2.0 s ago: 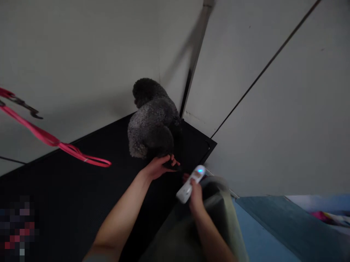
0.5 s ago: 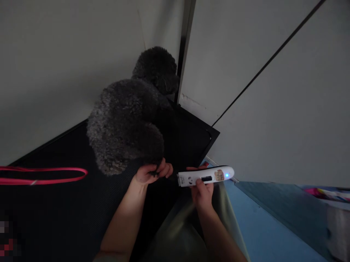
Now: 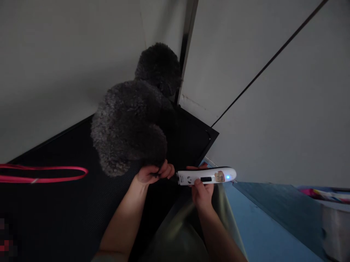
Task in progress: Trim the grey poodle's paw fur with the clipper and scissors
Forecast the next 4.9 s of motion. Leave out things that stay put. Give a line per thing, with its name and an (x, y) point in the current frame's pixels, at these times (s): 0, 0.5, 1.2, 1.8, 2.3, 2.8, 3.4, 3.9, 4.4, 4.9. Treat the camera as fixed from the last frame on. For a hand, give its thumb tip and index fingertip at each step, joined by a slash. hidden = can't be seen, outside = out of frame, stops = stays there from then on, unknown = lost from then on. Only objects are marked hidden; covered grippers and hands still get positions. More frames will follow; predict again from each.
white and black electric clipper: (207, 176) (198, 162) (212, 183) (200, 162) (203, 171) (199, 169) (203, 189) (204, 181) (205, 174) (197, 149)
grey poodle: (135, 118) (135, 116) (136, 116) (137, 118) (138, 121) (139, 119) (142, 120) (143, 122) stops
right hand: (196, 177)/(202, 168) (193, 170)/(192, 159) (201, 182)/(206, 174) (194, 169)/(193, 159) (197, 171)/(196, 166) (194, 167)/(191, 166) (185, 180)/(193, 174) (191, 180)/(197, 170) (193, 173)/(196, 164) (189, 150)/(189, 152)

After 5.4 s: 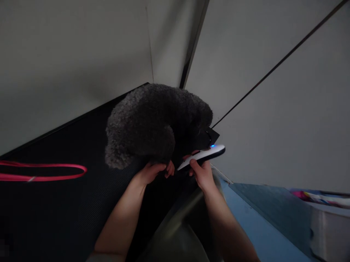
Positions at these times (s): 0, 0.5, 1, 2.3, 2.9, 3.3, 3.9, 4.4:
white and black electric clipper: (202, 156) (202, 175) (217, 168) (217, 174) (222, 180) (224, 181) (203, 161) (194, 154)
left hand: (167, 166)/(167, 171) (167, 165)/(166, 170) (169, 167)/(167, 172) (169, 166)/(168, 171) (171, 164)/(168, 170) (169, 164)/(166, 169) (160, 151)/(170, 161) (160, 153)/(168, 167)
right hand: (190, 158)/(192, 155) (188, 174)/(194, 162) (205, 171)/(207, 162) (203, 177)/(207, 168) (211, 180)/(213, 171) (212, 182)/(212, 172) (199, 161)/(199, 157) (192, 150)/(188, 153)

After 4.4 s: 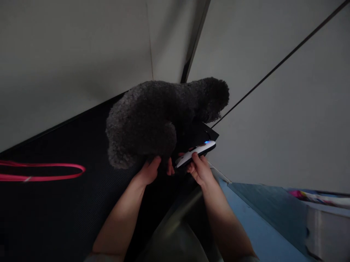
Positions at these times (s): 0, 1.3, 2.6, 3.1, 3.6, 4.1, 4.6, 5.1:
white and black electric clipper: (195, 154) (202, 164) (208, 164) (199, 161) (204, 162) (186, 147) (203, 153) (206, 163)
right hand: (193, 150)/(189, 153) (191, 162)/(195, 158) (196, 166)/(200, 158) (190, 167)/(194, 155) (194, 165)/(198, 157) (181, 153)/(181, 147) (197, 156)/(197, 149) (197, 167)/(200, 158)

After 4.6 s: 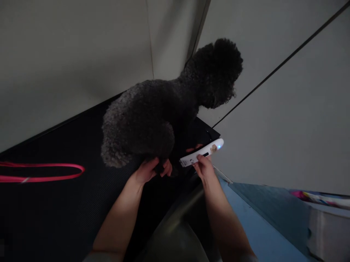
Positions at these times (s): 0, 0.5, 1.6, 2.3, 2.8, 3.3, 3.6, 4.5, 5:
white and black electric clipper: (202, 153) (205, 163) (189, 197) (216, 184) (213, 186) (214, 189) (218, 195) (221, 210) (217, 209)
grey poodle: (159, 113) (159, 113) (176, 115) (175, 112) (172, 110) (173, 110) (173, 110) (173, 112) (171, 114)
left hand: (158, 158)/(165, 168) (159, 159)/(165, 170) (182, 173)/(180, 183) (169, 159)/(167, 170) (169, 155)/(168, 169) (168, 154)/(171, 169) (167, 153)/(171, 168) (170, 154)/(174, 165) (173, 154)/(174, 167)
right hand: (196, 156)/(196, 148) (195, 167)/(199, 158) (180, 205)/(181, 197) (207, 185)/(209, 175) (202, 191)/(206, 177) (203, 193)/(207, 179) (204, 195)/(210, 183) (203, 210)/(214, 195) (203, 210)/(210, 196)

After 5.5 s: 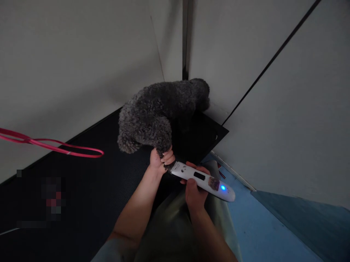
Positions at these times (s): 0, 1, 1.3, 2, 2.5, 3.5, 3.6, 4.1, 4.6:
white and black electric clipper: (202, 180) (200, 168) (196, 167) (198, 171) (200, 178) (199, 189) (201, 189) (193, 209) (189, 231)
grey poodle: (160, 109) (159, 109) (158, 109) (149, 110) (144, 110) (148, 107) (149, 107) (151, 108) (147, 112)
left hand: (166, 145)/(161, 153) (164, 143)/(160, 152) (164, 143)/(160, 152) (160, 140)/(158, 146) (163, 142)/(158, 152) (162, 140)/(161, 149) (163, 141)/(162, 150) (167, 142)/(166, 149) (168, 157)/(167, 159)
right hand: (188, 178)/(197, 171) (197, 164)/(195, 161) (196, 162)/(192, 162) (194, 167)/(192, 167) (187, 170)/(193, 169) (184, 184)/(193, 175) (184, 184)/(194, 174) (180, 199)/(192, 191) (170, 220)/(174, 207)

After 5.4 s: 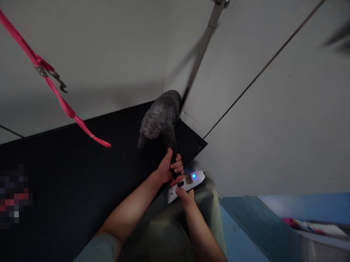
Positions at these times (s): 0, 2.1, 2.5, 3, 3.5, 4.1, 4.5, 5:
white and black electric clipper: (186, 186) (191, 199) (188, 190) (178, 192) (180, 187) (189, 190) (184, 186) (181, 185)
grey poodle: (161, 118) (154, 114) (154, 113) (155, 114) (155, 114) (156, 116) stops
left hand: (173, 147)/(176, 160) (177, 132)/(178, 139) (178, 132)/(179, 138) (177, 133)/(179, 139) (178, 134)/(180, 140) (179, 137)/(178, 142) stops
right hand: (176, 188)/(175, 183) (182, 188)/(186, 177) (183, 180)/(189, 172) (178, 181)/(171, 177) (181, 182)/(173, 178) (181, 186)/(176, 178) (184, 180)/(175, 177) (178, 181)/(172, 176)

